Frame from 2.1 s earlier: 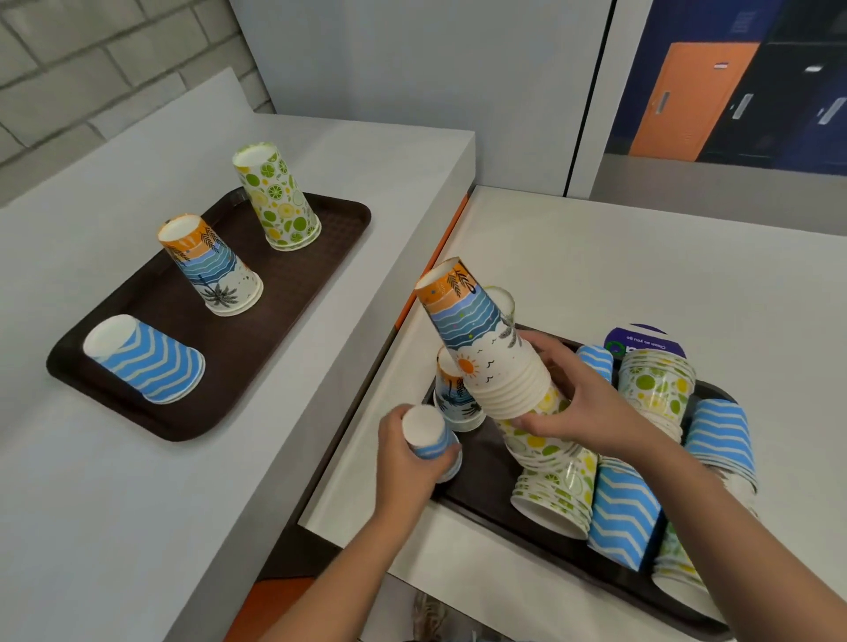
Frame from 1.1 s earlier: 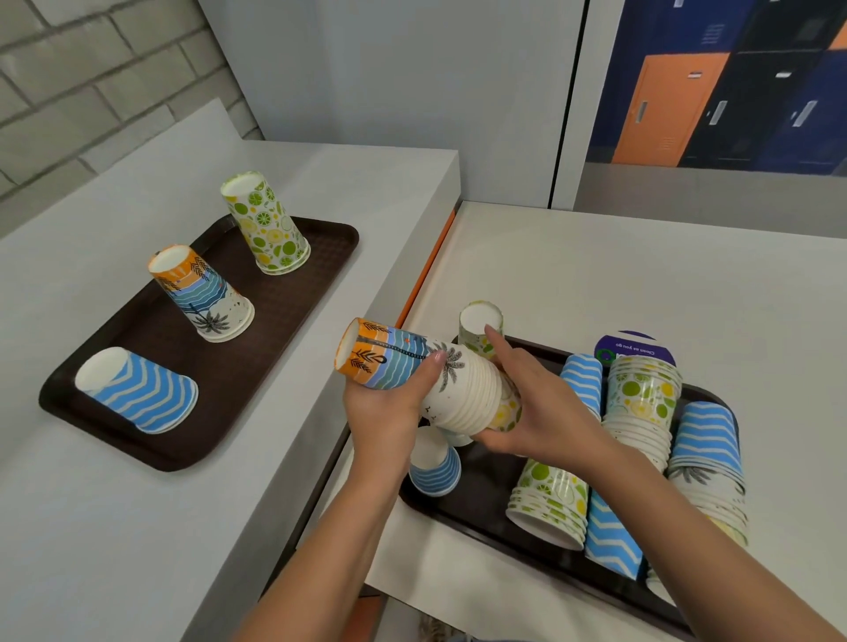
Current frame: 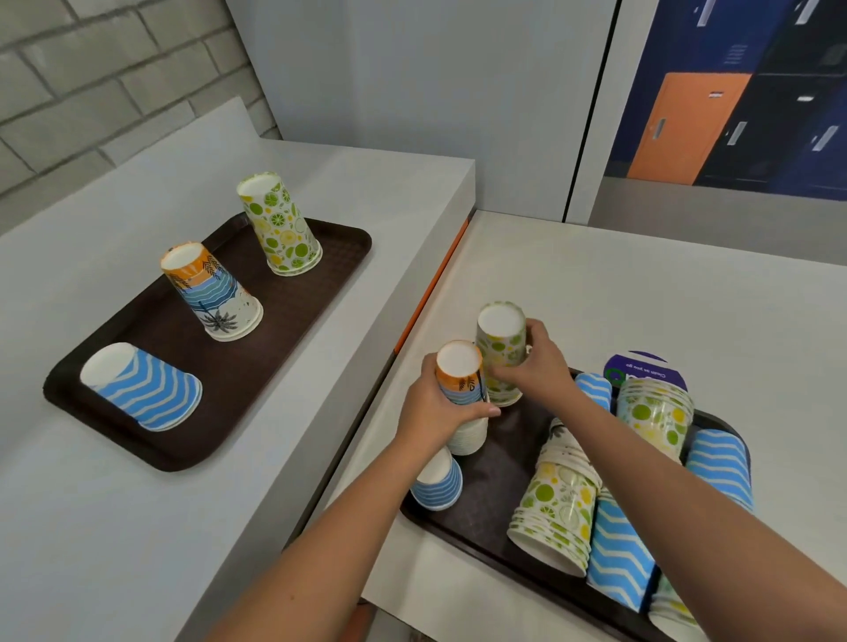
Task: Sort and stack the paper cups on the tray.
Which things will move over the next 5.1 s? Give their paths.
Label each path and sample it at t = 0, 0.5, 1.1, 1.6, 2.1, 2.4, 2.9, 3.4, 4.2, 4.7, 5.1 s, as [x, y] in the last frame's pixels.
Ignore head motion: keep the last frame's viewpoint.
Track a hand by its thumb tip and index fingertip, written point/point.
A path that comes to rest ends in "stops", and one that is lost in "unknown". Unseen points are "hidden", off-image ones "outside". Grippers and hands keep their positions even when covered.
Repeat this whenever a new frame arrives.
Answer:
lime-pattern cup stack: [502, 347] [523, 363] stops
blue wave-pattern cup stack: [593, 392] [593, 392] [578, 401] [600, 397] [589, 377] [509, 424] [426, 479] [440, 482] stops
palm beach cup stack: [569, 447] [569, 447] [563, 451] [557, 460] [492, 468] [363, 416] [350, 365] [439, 393] [443, 349] [466, 389] [466, 389]
lime-pattern cup stack: [555, 516] [555, 516] [559, 522] [546, 542] [440, 600] [332, 549] [329, 490] [367, 526] [308, 391] [444, 287] [538, 271]
left hand: [503, 410]/[454, 357] [489, 380]/[433, 334] [596, 507]/[530, 481] [583, 539]/[539, 427] [477, 592]/[454, 466] [362, 536]/[334, 430] [357, 477]/[339, 393] [409, 522]/[397, 378] [328, 405]/[326, 378] [477, 311]/[421, 264] [577, 300]/[500, 262]
right hand: [482, 367]/[511, 326] [576, 383]/[592, 342] [540, 401]/[582, 394] [553, 385]/[575, 367] [578, 341]/[576, 342] [498, 409]/[519, 383] [407, 514]/[447, 428] [415, 375]/[423, 359] [406, 367]/[451, 308] [478, 414]/[516, 343] [615, 425]/[615, 395]

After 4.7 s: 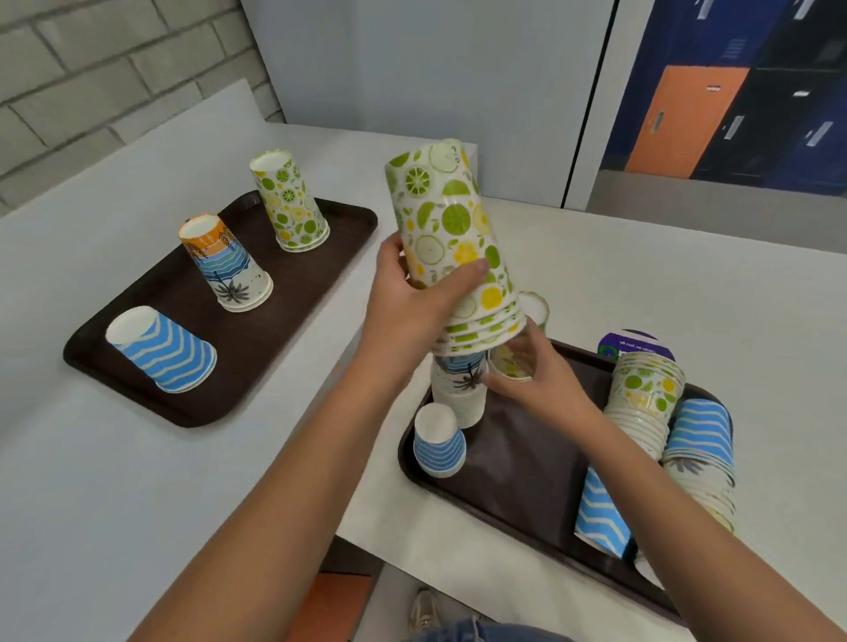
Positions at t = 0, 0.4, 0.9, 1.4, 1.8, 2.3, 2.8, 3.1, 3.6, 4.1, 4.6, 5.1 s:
lime-pattern cup stack: [454, 245] [537, 242] [529, 319] [526, 325] [526, 325] [526, 325] [526, 325] [526, 325] [526, 325] [526, 325] [526, 325] hidden
blue wave-pattern cup stack: [602, 514] [602, 514] [602, 514] [603, 510] [539, 474] [444, 401] [354, 374] [429, 425] [441, 440] stops
palm beach cup stack: [637, 428] [637, 428] [637, 428] [634, 438] [608, 435] [534, 436] [505, 426] [515, 399] [489, 384] [464, 351] [393, 248] [460, 328]
lime-pattern cup stack: [646, 383] [646, 383] [646, 383] [641, 373] [631, 389] [575, 467] [585, 484] [572, 481] [555, 470] [540, 441] [577, 370] [537, 288]
left hand: [484, 267]/[431, 230] [575, 270]/[503, 235] [561, 353]/[500, 316] [645, 512]/[576, 479] [568, 493]/[528, 449] [478, 400]/[440, 380] [375, 363]/[339, 356] [462, 432]/[418, 393] [406, 377]/[371, 347] [473, 346]/[441, 318] [413, 234]/[360, 217] [496, 344]/[442, 289]
right hand: [480, 378]/[516, 314] [608, 387]/[608, 361] [670, 403]/[614, 366] [638, 411]/[584, 389] [629, 454]/[559, 403] [540, 482]/[504, 391] [555, 495]/[522, 402] [553, 485]/[534, 394] [527, 473]/[532, 359] [512, 445]/[534, 317] [553, 397]/[561, 336] [514, 310]/[557, 265]

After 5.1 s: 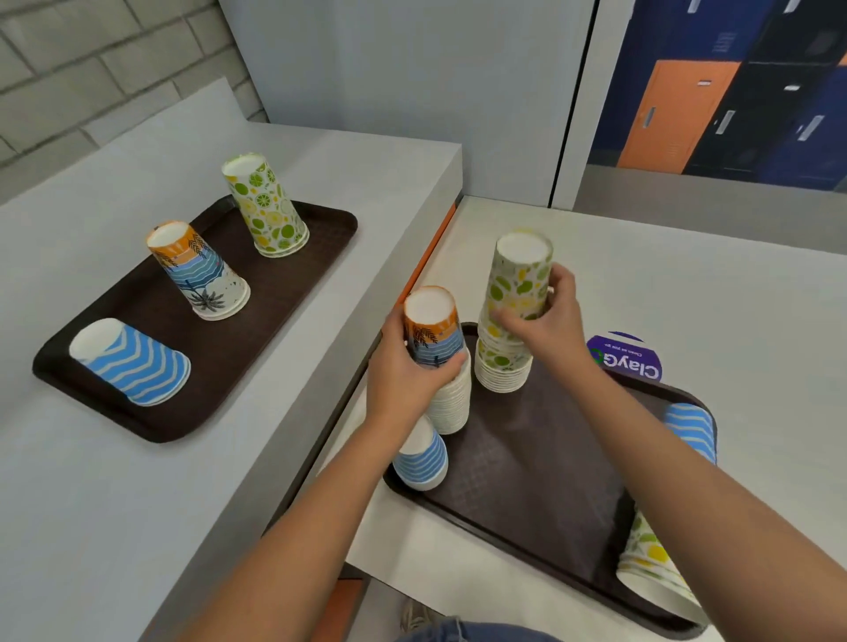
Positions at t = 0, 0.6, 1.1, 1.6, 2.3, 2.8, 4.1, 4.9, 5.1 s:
palm beach cup stack: [435, 338] [453, 336] [454, 343] [454, 343] [454, 343] [454, 343] [454, 343] hidden hidden
lime-pattern cup stack: [516, 294] [535, 333] stops
blue wave-pattern cup stack: [691, 429] [691, 429] [697, 439] [660, 425] [580, 367] [406, 444] [417, 446] stops
palm beach cup stack: [681, 488] [681, 488] [693, 496] [633, 482] [454, 470] [293, 374] [470, 227] [445, 316] [445, 316]
lime-pattern cup stack: [658, 567] [658, 567] [675, 569] [597, 543] [403, 586] [289, 497] [355, 420] [426, 212] [537, 189]
left hand: [472, 353]/[417, 297] [482, 345]/[418, 295] [662, 499]/[629, 489] [647, 557]/[565, 474] [434, 596]/[418, 464] [310, 499]/[285, 396] [366, 471]/[336, 338] [467, 259]/[410, 196] [584, 235]/[498, 167]
right hand: [493, 317]/[537, 270] [605, 375]/[645, 339] [654, 434]/[690, 452] [625, 421]/[630, 423] [572, 347]/[571, 339] [393, 460]/[412, 401] [435, 220]/[464, 205] [460, 372]/[521, 291] [536, 388]/[573, 328]

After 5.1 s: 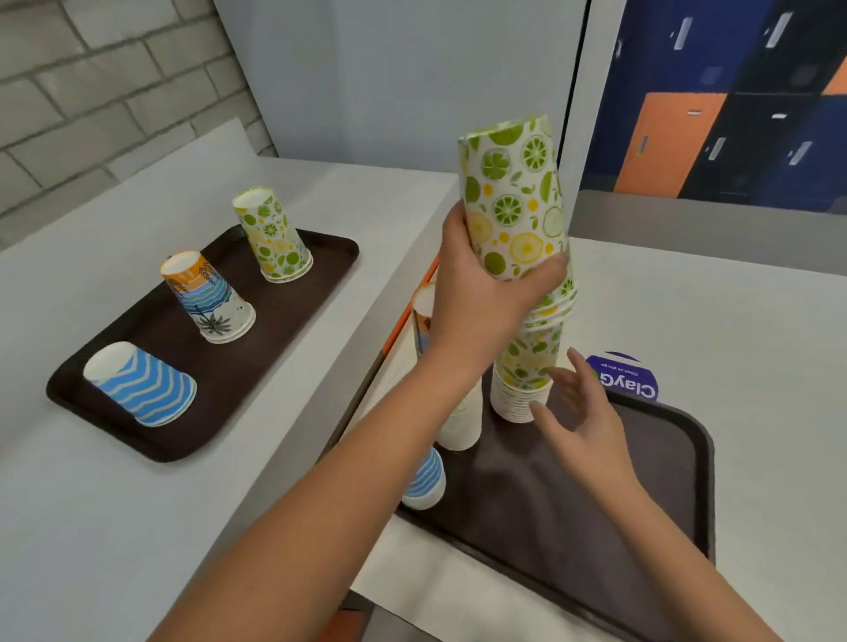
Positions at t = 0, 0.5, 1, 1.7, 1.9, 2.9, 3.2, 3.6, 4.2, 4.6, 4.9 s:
blue wave-pattern cup stack: hidden hidden hidden hidden hidden [431, 469] [405, 457] [249, 450] [44, 339] [102, 374] hidden
blue wave-pattern cup stack: [425, 479] [425, 479] [425, 479] [406, 465] [409, 468] [450, 418] [471, 422] [419, 406] [136, 262] [21, 275] [83, 358]
lime-pattern cup stack: [517, 218] [546, 309] [534, 339] stops
left hand: [563, 260]/[484, 199] [580, 341]/[524, 291] [572, 380]/[496, 310] [336, 469]/[343, 456] [348, 475]/[349, 465] [462, 488]/[428, 450] [440, 469]/[401, 443] [277, 439]/[241, 432] [92, 334]/[16, 323] [147, 377]/[99, 361] [110, 399]/[5, 376]
right hand: [529, 406]/[563, 347] [572, 427]/[579, 387] [562, 451]/[560, 413] [389, 492]/[400, 433] [396, 487]/[403, 434] [432, 434]/[459, 380] [452, 433]/[481, 380] [416, 411]/[420, 374] [113, 271]/[138, 231] outside/[18, 244] [31, 385]/[64, 325]

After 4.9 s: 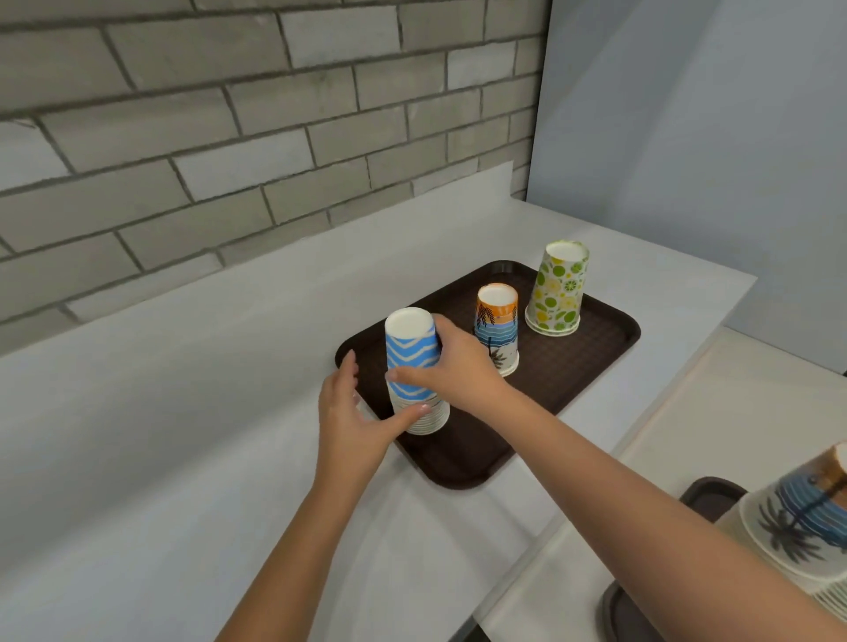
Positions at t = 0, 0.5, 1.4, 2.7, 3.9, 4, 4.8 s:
palm beach cup stack: hidden hidden hidden [818, 481] [495, 312] [494, 313] hidden
palm beach cup stack: [801, 520] [801, 520] outside outside [588, 194] [545, 199] [498, 294]
left hand: [424, 407]/[350, 350] [603, 441]/[593, 424] [783, 609]/[705, 486] outside/[808, 459] [530, 331]/[485, 309] [533, 332]/[480, 307] [584, 409]/[549, 363]
right hand: [384, 372]/[409, 325] [775, 379]/[790, 346] [795, 488]/outside outside [552, 188]/[575, 179] [508, 199]/[541, 184] [627, 361]/[641, 321]

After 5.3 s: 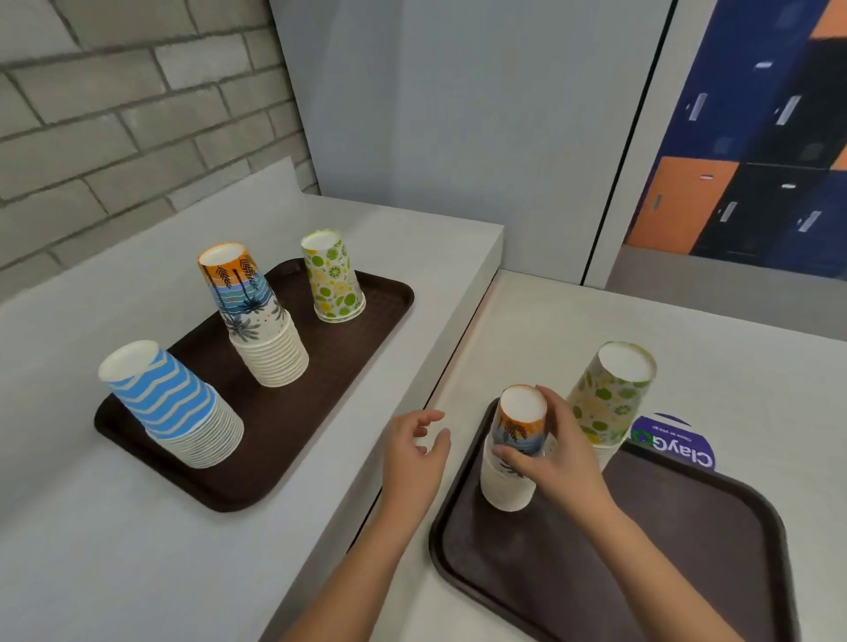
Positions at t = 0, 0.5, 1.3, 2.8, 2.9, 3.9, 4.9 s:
palm beach cup stack: hidden hidden [515, 452] [236, 287] [239, 296] hidden hidden
palm beach cup stack: [515, 439] [522, 428] [579, 358] [237, 157] [215, 183] [221, 268] [221, 268]
palm beach cup stack: hidden hidden hidden [489, 476] [489, 476] [509, 463] [578, 411]
left hand: [445, 430]/[446, 413] [456, 453]/[458, 438] [549, 461]/[508, 417] [278, 287]/[215, 286] [284, 294]/[217, 292] [444, 448]/[442, 425] [556, 509]/[531, 441]
right hand: [491, 455]/[523, 388] [505, 438]/[537, 385] [579, 356]/[611, 325] [206, 155]/[249, 127] [178, 185]/[221, 149] [492, 475]/[520, 419] [543, 427]/[578, 386]

